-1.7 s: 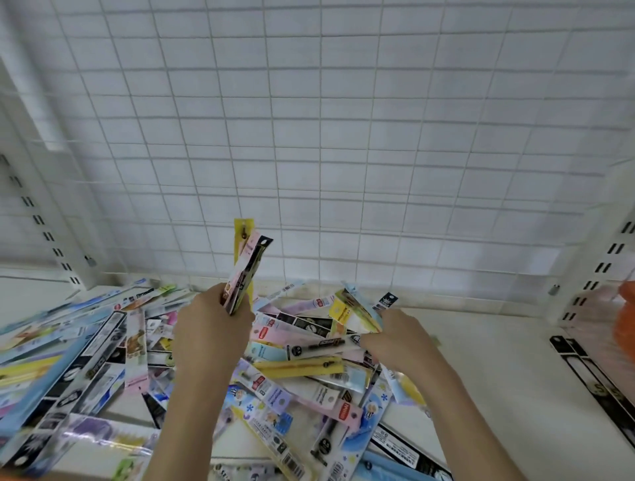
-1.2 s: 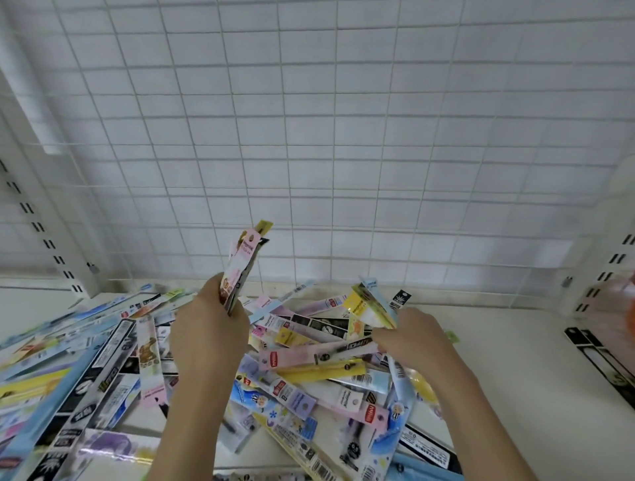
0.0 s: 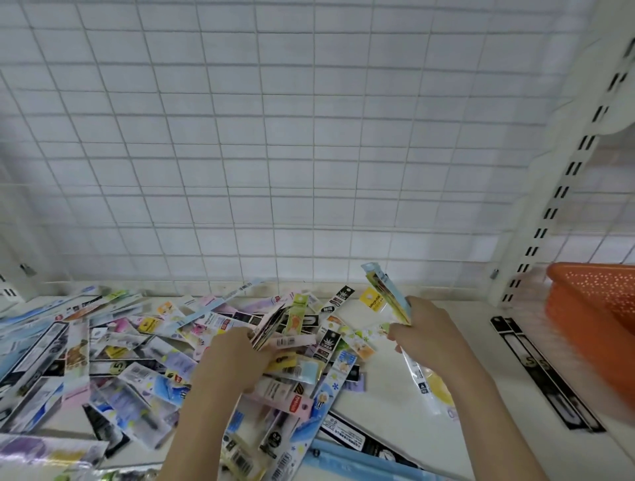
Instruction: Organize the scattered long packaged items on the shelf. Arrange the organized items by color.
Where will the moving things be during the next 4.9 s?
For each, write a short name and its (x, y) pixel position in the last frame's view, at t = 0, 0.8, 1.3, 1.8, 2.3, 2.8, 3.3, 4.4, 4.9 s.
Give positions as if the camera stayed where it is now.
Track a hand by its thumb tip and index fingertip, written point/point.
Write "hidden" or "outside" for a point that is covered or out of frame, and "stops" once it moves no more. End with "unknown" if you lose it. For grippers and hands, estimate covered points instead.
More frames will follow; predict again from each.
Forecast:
bunch of mostly pink pen packets: (266, 332) (278, 293) (376, 330) (381, 338) (445, 356) (458, 354) (474, 361) (468, 357) (468, 357)
bunch of blue and yellow pen packets: (397, 309) (437, 290) (439, 309) (499, 312) (521, 368) (517, 369) (526, 370) (509, 343) (509, 343)
left hand: (278, 338)/(264, 350) (291, 299)/(290, 283) (401, 344)/(397, 354) (393, 343)/(391, 356) (463, 361)/(447, 358) (472, 354)/(462, 360) (461, 346)/(436, 348) (446, 329)/(424, 313) (248, 355)/(242, 343)
right hand: (394, 330)/(394, 320) (410, 302)/(433, 294) (413, 333)/(421, 320) (492, 323)/(503, 329) (513, 359)/(539, 330) (534, 337)/(538, 351) (538, 347)/(532, 339) (515, 341)/(508, 330) (392, 346)/(382, 337)

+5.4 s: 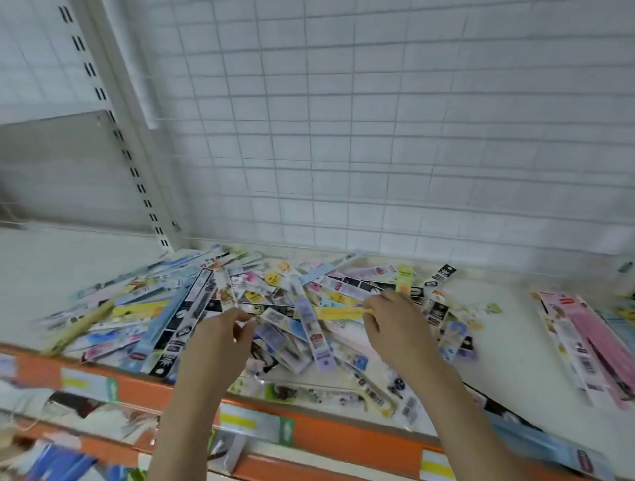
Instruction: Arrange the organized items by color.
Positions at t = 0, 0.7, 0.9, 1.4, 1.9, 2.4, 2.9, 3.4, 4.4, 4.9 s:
bunch of pen packets with lavender front: hidden hidden hidden hidden (265, 267) (277, 288) (327, 323) (285, 285) (301, 287) (399, 328)
bunch of pen packets with cream front: hidden (382, 289) (390, 299) (400, 305) (353, 309) (381, 293) (411, 288) (396, 283) (433, 269) (477, 292)
left hand: (251, 314)/(251, 312) (286, 309)/(300, 288) (295, 312)/(323, 293) (309, 312)/(323, 310) (257, 268)/(252, 276) (272, 293)/(257, 307) (321, 337)/(307, 342) (283, 293)/(259, 319) (307, 285)/(301, 302) (376, 340)/(387, 308)
right hand: (365, 304)/(362, 299) (382, 296)/(394, 287) (393, 307)/(402, 305) (408, 317)/(411, 319) (350, 320)/(364, 323) (388, 300)/(396, 316) (406, 291)/(425, 316) (400, 294)/(405, 295) (425, 275)/(435, 300) (471, 301)/(479, 310)

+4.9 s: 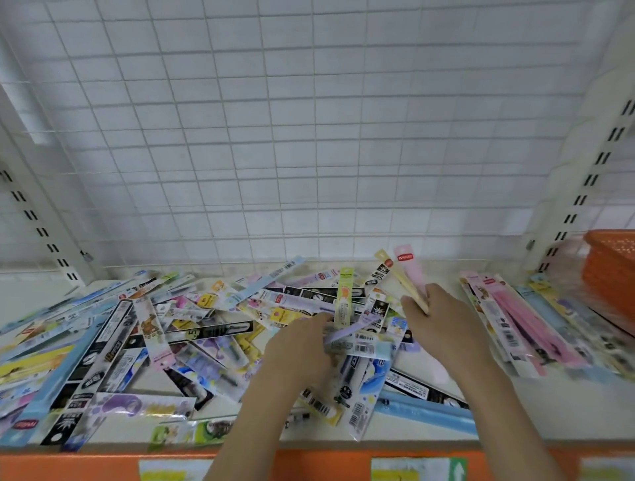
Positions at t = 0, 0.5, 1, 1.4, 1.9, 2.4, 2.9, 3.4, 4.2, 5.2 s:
bunch of pen packets with lavender front: (342, 332) (319, 304) (243, 291) (270, 286) (337, 301) (395, 321) (381, 310) (384, 331) (316, 297) (324, 309)
bunch of pen packets with cream front: (410, 285) (401, 279) (344, 296) (374, 246) (459, 266) (485, 296) (476, 298) (458, 304) (425, 343) (444, 312)
left hand: (320, 350)/(330, 314) (305, 320)/(309, 333) (250, 298)/(253, 286) (268, 301)/(240, 244) (329, 318)/(329, 323) (399, 333)/(379, 345) (386, 338)/(366, 338) (406, 348)/(361, 353) (317, 315)/(313, 311) (327, 318)/(315, 342)
right hand: (405, 295)/(414, 302) (398, 288)/(402, 306) (328, 314)/(356, 320) (370, 258)/(373, 258) (448, 268)/(445, 285) (469, 302)/(483, 332) (476, 316)/(463, 317) (453, 312)/(454, 333) (411, 388)/(420, 369) (423, 340)/(443, 331)

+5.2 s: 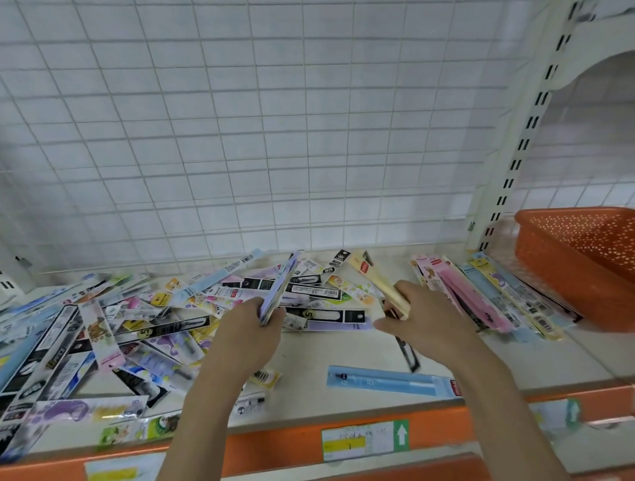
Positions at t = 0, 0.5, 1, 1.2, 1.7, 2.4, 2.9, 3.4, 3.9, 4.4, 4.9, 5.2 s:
bunch of pen packets with lavender front: (275, 296) (284, 299) (229, 302) (192, 309) (138, 322) (149, 302) (135, 282) (155, 261) (237, 258) (224, 247) (182, 243) (192, 246)
bunch of pen packets with cream front: (387, 290) (373, 337) (349, 300) (325, 288) (283, 287) (285, 265) (258, 261) (259, 256) (306, 239) (314, 246) (293, 277) (303, 256)
wide light blue pen packet: (395, 383) (395, 383) (348, 318) (320, 298) (274, 325) hidden hidden hidden hidden hidden hidden hidden
left hand: (279, 304)/(265, 327) (286, 309)/(273, 331) (235, 314)/(215, 342) (200, 320)/(176, 350) (147, 335)/(121, 369) (159, 311)/(136, 342) (144, 293)/(120, 317) (163, 273)/(138, 288) (234, 274)/(222, 278) (214, 269)/(212, 272) (193, 255)/(182, 270) (193, 266)/(172, 230)
right hand: (369, 317)/(387, 307) (366, 382)/(373, 359) (352, 316)/(358, 318) (338, 304)/(336, 300) (277, 299)/(293, 307) (275, 278)/(297, 285) (267, 277)/(267, 271) (268, 265)/(271, 275) (293, 249)/(317, 256) (309, 256)/(322, 257) (294, 296)/(303, 281) (306, 265)/(318, 276)

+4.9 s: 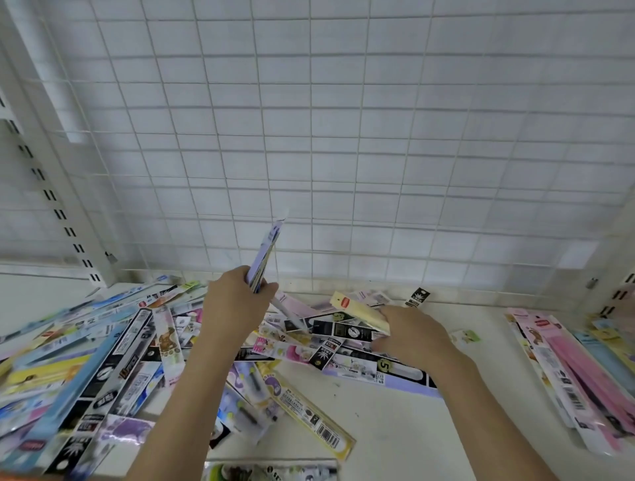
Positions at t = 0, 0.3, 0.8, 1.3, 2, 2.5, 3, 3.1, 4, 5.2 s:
bunch of pen packets with lavender front: (260, 266) (268, 269) (343, 283) (343, 290) (301, 267) (343, 276) (364, 305) (362, 295) (308, 290) (322, 300)
bunch of pen packets with cream front: (367, 315) (384, 296) (437, 297) (423, 297) (392, 295) (447, 279) (449, 288) (439, 290) (441, 300) (439, 322)
left hand: (269, 280)/(256, 295) (267, 292)/(250, 250) (354, 302)/(329, 306) (340, 303)/(327, 317) (300, 289)/(295, 295) (336, 301)/(335, 300) (352, 325)/(344, 325) (346, 318)/(344, 319) (315, 306)/(313, 293) (344, 318)/(334, 316)
right hand: (367, 340)/(377, 322) (386, 307)/(403, 324) (436, 315)/(453, 326) (429, 315)/(439, 324) (398, 319)/(407, 323) (452, 302)/(460, 288) (458, 310)/(460, 315) (450, 311)/(453, 314) (426, 314)/(447, 331) (442, 348)/(458, 353)

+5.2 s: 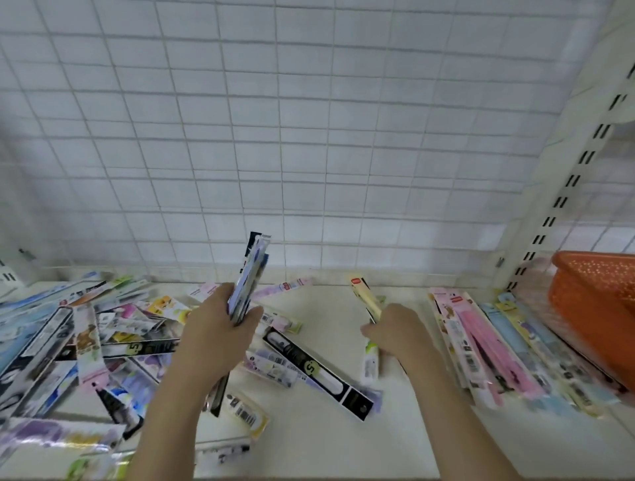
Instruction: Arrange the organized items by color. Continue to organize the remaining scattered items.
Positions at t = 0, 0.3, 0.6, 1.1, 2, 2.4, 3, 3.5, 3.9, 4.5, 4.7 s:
bunch of pen packets with lavender front: (245, 288) (312, 338) (331, 342) (317, 272) (410, 285) (456, 339) (438, 343) stops
bunch of pen packets with cream front: (370, 303) (392, 288) (413, 272) (403, 275) (514, 306) (505, 340) (508, 323) (508, 323) (508, 323) hidden hidden
slim lavender pen packet: (352, 389) (352, 389) (356, 378) (387, 358) (387, 358) (387, 358) (387, 358) (299, 369) (281, 350) hidden hidden
pale pink pen packet: (206, 294) (206, 294) (206, 294) (206, 294) (206, 294) (206, 294) (206, 294) (206, 294) (206, 294) (234, 300) (235, 295)
left hand: (261, 304)/(253, 303) (309, 364)/(312, 361) (324, 361)/(320, 364) (332, 285)/(336, 280) (427, 296)/(427, 306) (479, 328)/(466, 346) (355, 315)/(340, 304) (136, 346)/(140, 341) (140, 321)/(147, 316) (100, 314)/(109, 310) (120, 307)/(126, 307)
right hand: (366, 327)/(378, 331) (394, 316)/(397, 317) (403, 293)/(417, 296) (396, 293)/(413, 288) (530, 337)/(524, 311) (517, 322)/(547, 293) (453, 303)/(449, 318) (295, 338)/(306, 342) (309, 322)/(317, 311) (243, 308)/(250, 299) (257, 299)/(264, 308)

